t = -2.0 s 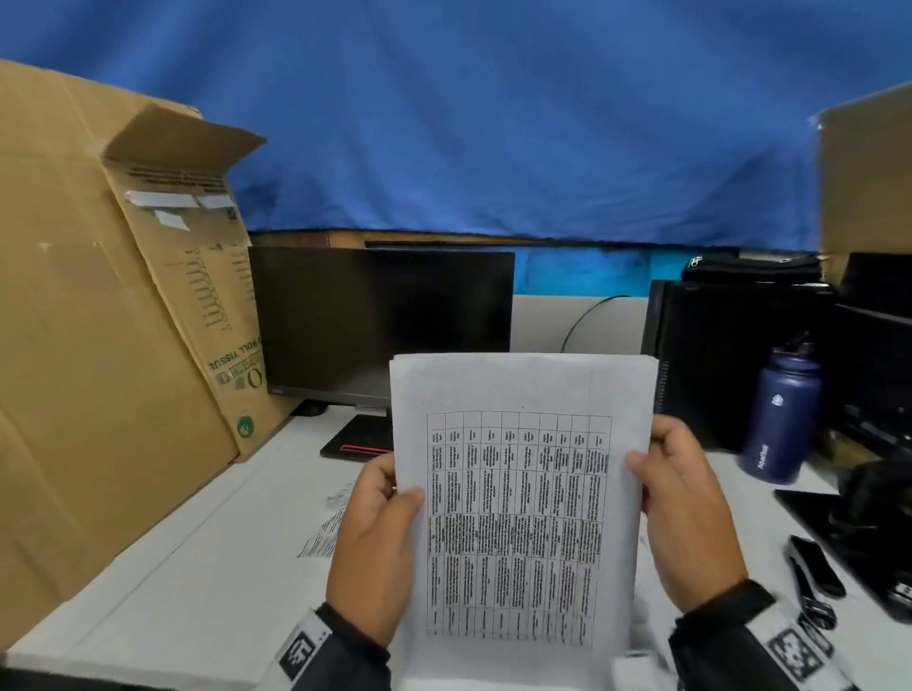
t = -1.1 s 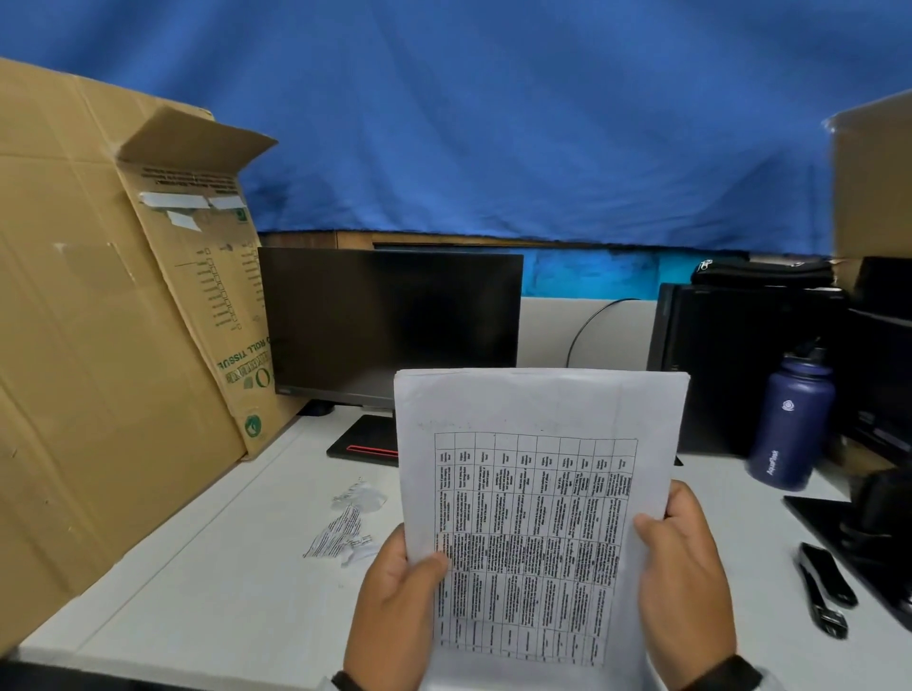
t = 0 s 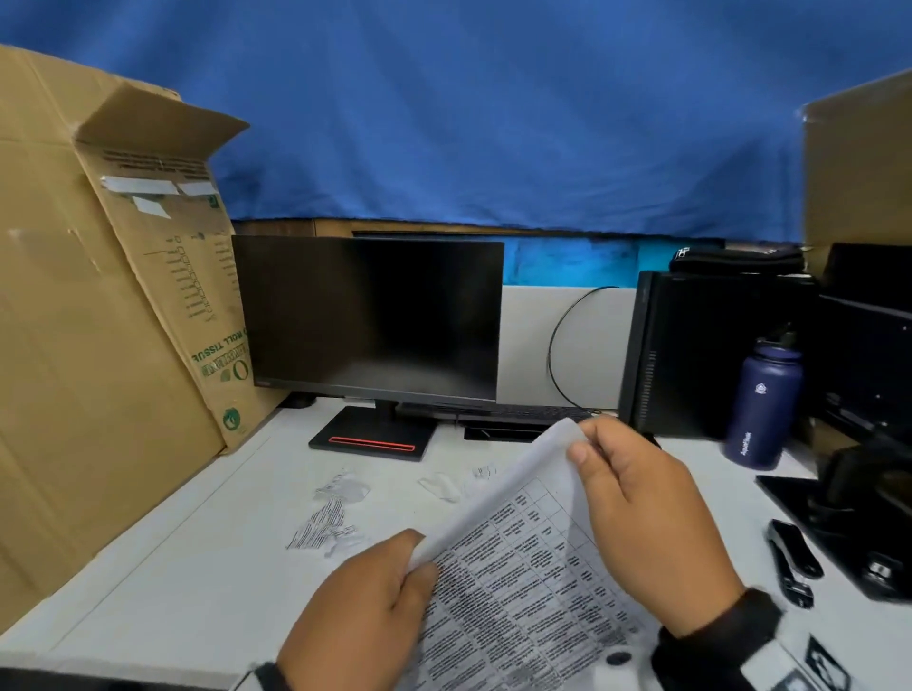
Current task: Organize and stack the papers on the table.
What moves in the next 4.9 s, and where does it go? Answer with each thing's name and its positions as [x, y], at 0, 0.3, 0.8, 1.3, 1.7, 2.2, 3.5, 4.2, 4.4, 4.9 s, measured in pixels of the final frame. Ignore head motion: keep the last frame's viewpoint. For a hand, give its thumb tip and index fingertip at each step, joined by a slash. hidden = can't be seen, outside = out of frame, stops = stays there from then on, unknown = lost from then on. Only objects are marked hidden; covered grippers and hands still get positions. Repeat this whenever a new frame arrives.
stack of printed papers: [520, 591] [517, 621] [518, 632] [527, 488] [502, 563] [499, 515] [528, 518] [531, 518] [531, 517] [470, 520]
left hand: [438, 557]/[437, 560] [489, 505]/[485, 545] [497, 529]/[469, 562] [392, 514]/[325, 446] [359, 572]/[364, 546] [351, 521]/[358, 491] [422, 471]/[435, 466] [429, 517]/[445, 498] [438, 519]/[445, 494] [387, 482]/[403, 492]
right hand: [571, 444]/[567, 467] [533, 472]/[534, 500] [553, 474]/[546, 496] [730, 414]/[701, 430] [690, 503]/[682, 527] [664, 513]/[696, 468] [643, 473]/[625, 449] [637, 491]/[619, 477] [637, 488]/[619, 476] [673, 471]/[665, 474]

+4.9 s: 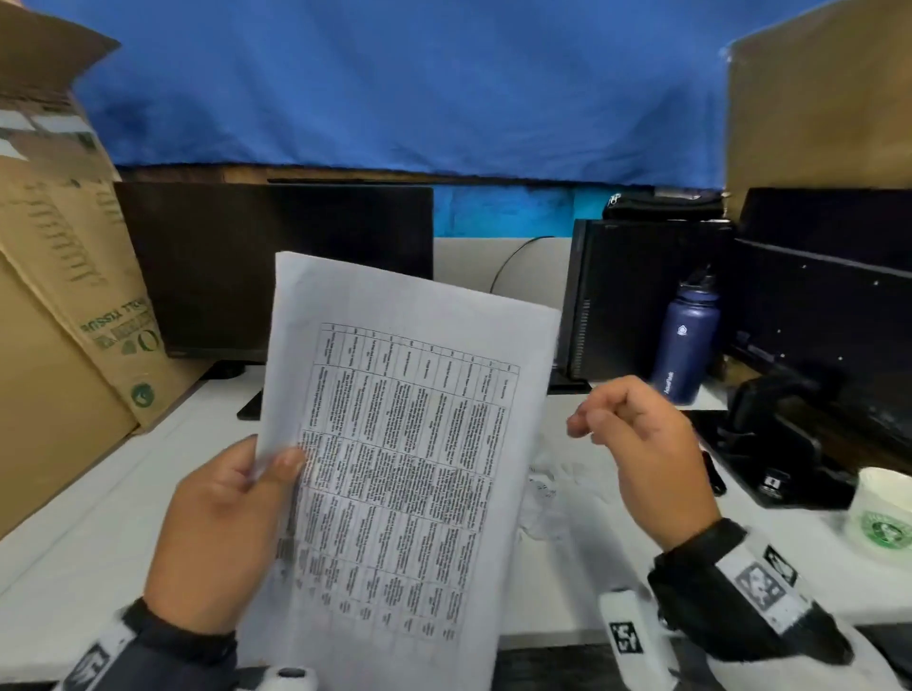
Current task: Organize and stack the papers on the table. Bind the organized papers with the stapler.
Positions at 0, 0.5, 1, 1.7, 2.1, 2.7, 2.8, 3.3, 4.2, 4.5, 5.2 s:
stack of printed papers: [395, 477] [366, 617] [401, 631] [446, 633] [453, 637] [208, 500] [137, 471] [135, 529] [80, 529] stops
black stapler: [714, 474] [702, 480] [618, 471] [618, 462] [624, 461] [630, 456] [604, 461] [390, 493] [405, 494] [562, 398] [233, 468]
left hand: [301, 447]/[320, 456] [298, 550]/[291, 567] [342, 575]/[351, 572] [403, 575]/[409, 592] [417, 586]/[421, 606] [134, 430]/[118, 470] [55, 410]/[43, 436] [69, 487]/[55, 500] [224, 532]/[223, 519] [221, 551]/[192, 560] [186, 559]/[170, 530]
right hand: [594, 411]/[586, 414] [691, 477]/[701, 486] [594, 441]/[583, 443] [660, 424]/[556, 430] [667, 423]/[572, 453] [668, 396]/[629, 395] [614, 406]/[591, 406] [381, 489]/[380, 469] [394, 518]/[397, 498] [574, 424]/[553, 404] [211, 461]/[227, 465]

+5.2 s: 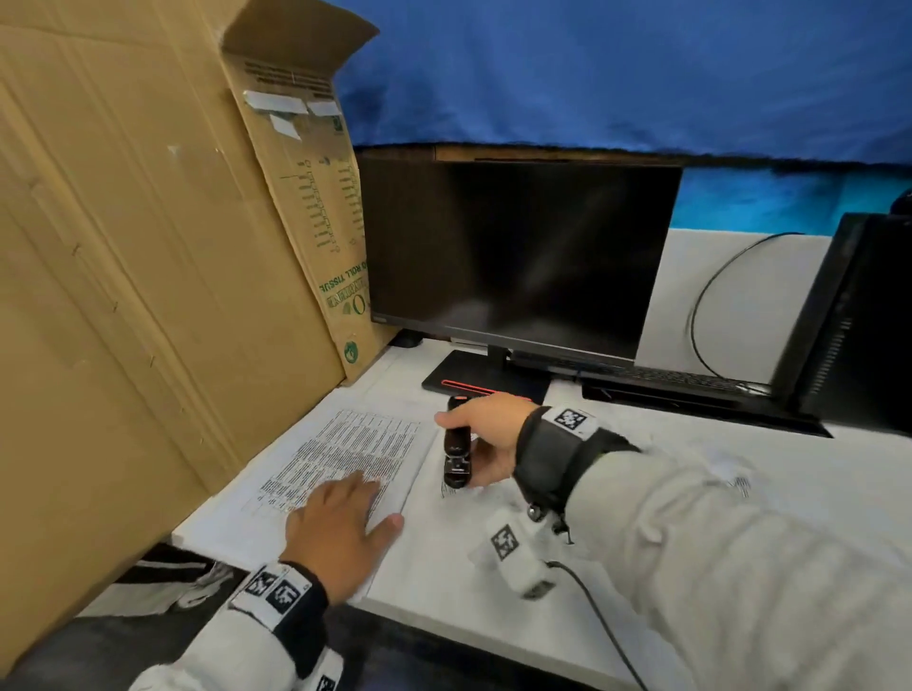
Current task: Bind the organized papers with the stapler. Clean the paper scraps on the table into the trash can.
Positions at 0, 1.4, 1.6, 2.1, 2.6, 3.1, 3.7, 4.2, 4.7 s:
black stapler: [457, 442] [384, 433] stops
paper scrap with dense text: [462, 471] [462, 471] [462, 471] [473, 469] [503, 458] [523, 496] [493, 479] [493, 394] [522, 401]
small crumpled paper scrap: [498, 435] [498, 435] [498, 435] [498, 435] [498, 435] [498, 435] [498, 435] [498, 435] [521, 414]
long blank paper scrap: [507, 542] [507, 542] [507, 542] [507, 542] [507, 542] [529, 514] [485, 483] [487, 398] hidden
small white paper scrap: [838, 547] [838, 547] [838, 547] [861, 566] [863, 527] [802, 575] [834, 527] [848, 509] [852, 512]
crumpled white paper scrap: [774, 575] [774, 575] [774, 575] [774, 575] [774, 575] [775, 572] [823, 526] [828, 515] [832, 519]
left hand: [399, 513]/[379, 480] [461, 473]/[469, 479] [480, 455]/[477, 432] [460, 479]/[467, 443] [502, 473]/[510, 445] [514, 528]/[495, 519] [483, 496]/[467, 487] [484, 402]/[473, 395] [513, 403]/[502, 404]
right hand: [437, 430]/[452, 437] outside [899, 593]/[892, 572] [884, 583]/[880, 575] [887, 538]/[876, 534] [794, 607]/[765, 562] [820, 528]/[818, 531] [854, 514]/[856, 507] [854, 514]/[858, 510]

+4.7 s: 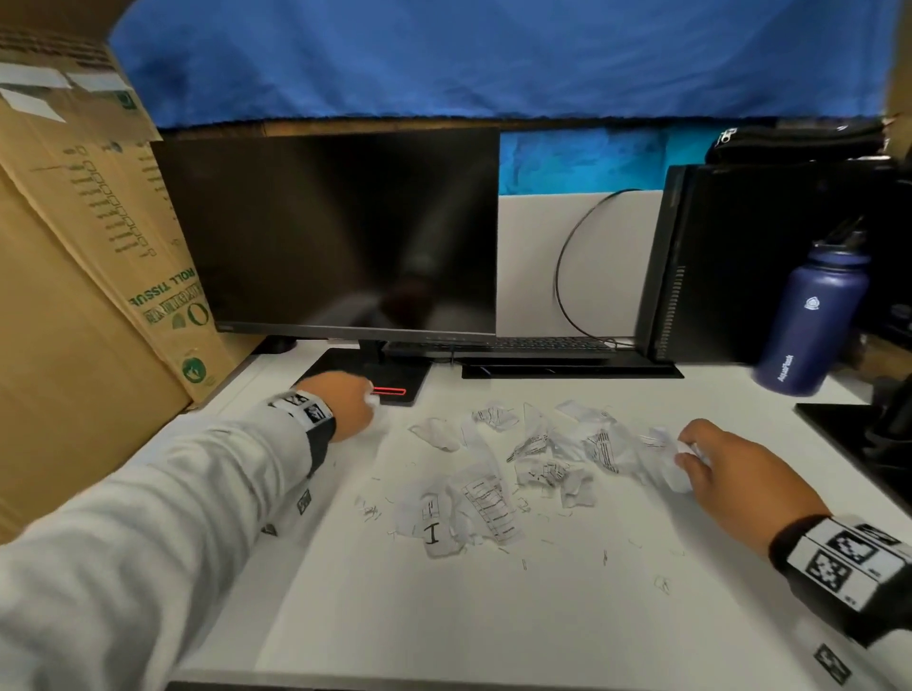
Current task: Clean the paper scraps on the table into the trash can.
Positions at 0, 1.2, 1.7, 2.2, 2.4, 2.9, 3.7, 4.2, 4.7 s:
paper scrap marked H: [432, 519] [432, 519] [432, 519] [432, 519] [432, 519] [434, 500] [463, 422] [453, 415] [391, 361]
small folded paper scrap: [435, 435] [435, 435] [435, 435] [435, 435] [435, 435] [435, 435] [468, 415] [451, 406] [388, 344]
large creased paper scrap: [601, 440] [601, 440] [601, 440] [601, 440] [601, 440] [595, 437] [581, 431] [577, 441] [594, 416]

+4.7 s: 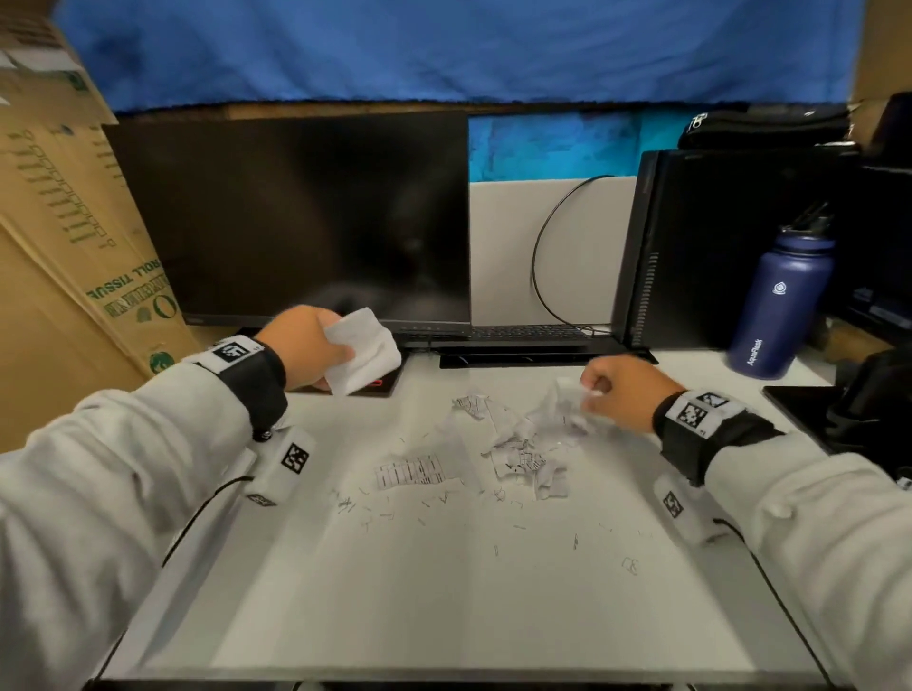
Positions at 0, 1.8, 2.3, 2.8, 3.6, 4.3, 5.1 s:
paper scrap with table lines: [413, 470] [413, 470] [413, 470] [438, 464] [481, 434] [492, 381] [447, 363]
small printed paper scrap: [472, 406] [472, 406] [472, 406] [472, 406] [472, 406] [472, 406] [429, 397]
crumpled printed paper scrap: [524, 462] [524, 462] [524, 462] [516, 464] [534, 430] [540, 410] [517, 407]
left hand: [351, 352]/[349, 349] outside [439, 557]/[441, 565] [425, 475]/[425, 448] [454, 461]/[447, 435] [479, 394]/[467, 390] [442, 384]/[435, 375]
right hand: [585, 402]/[585, 393] outside outside [544, 482]/[503, 453] [545, 437]/[550, 428] [536, 412]/[523, 398] [508, 406]/[524, 405]

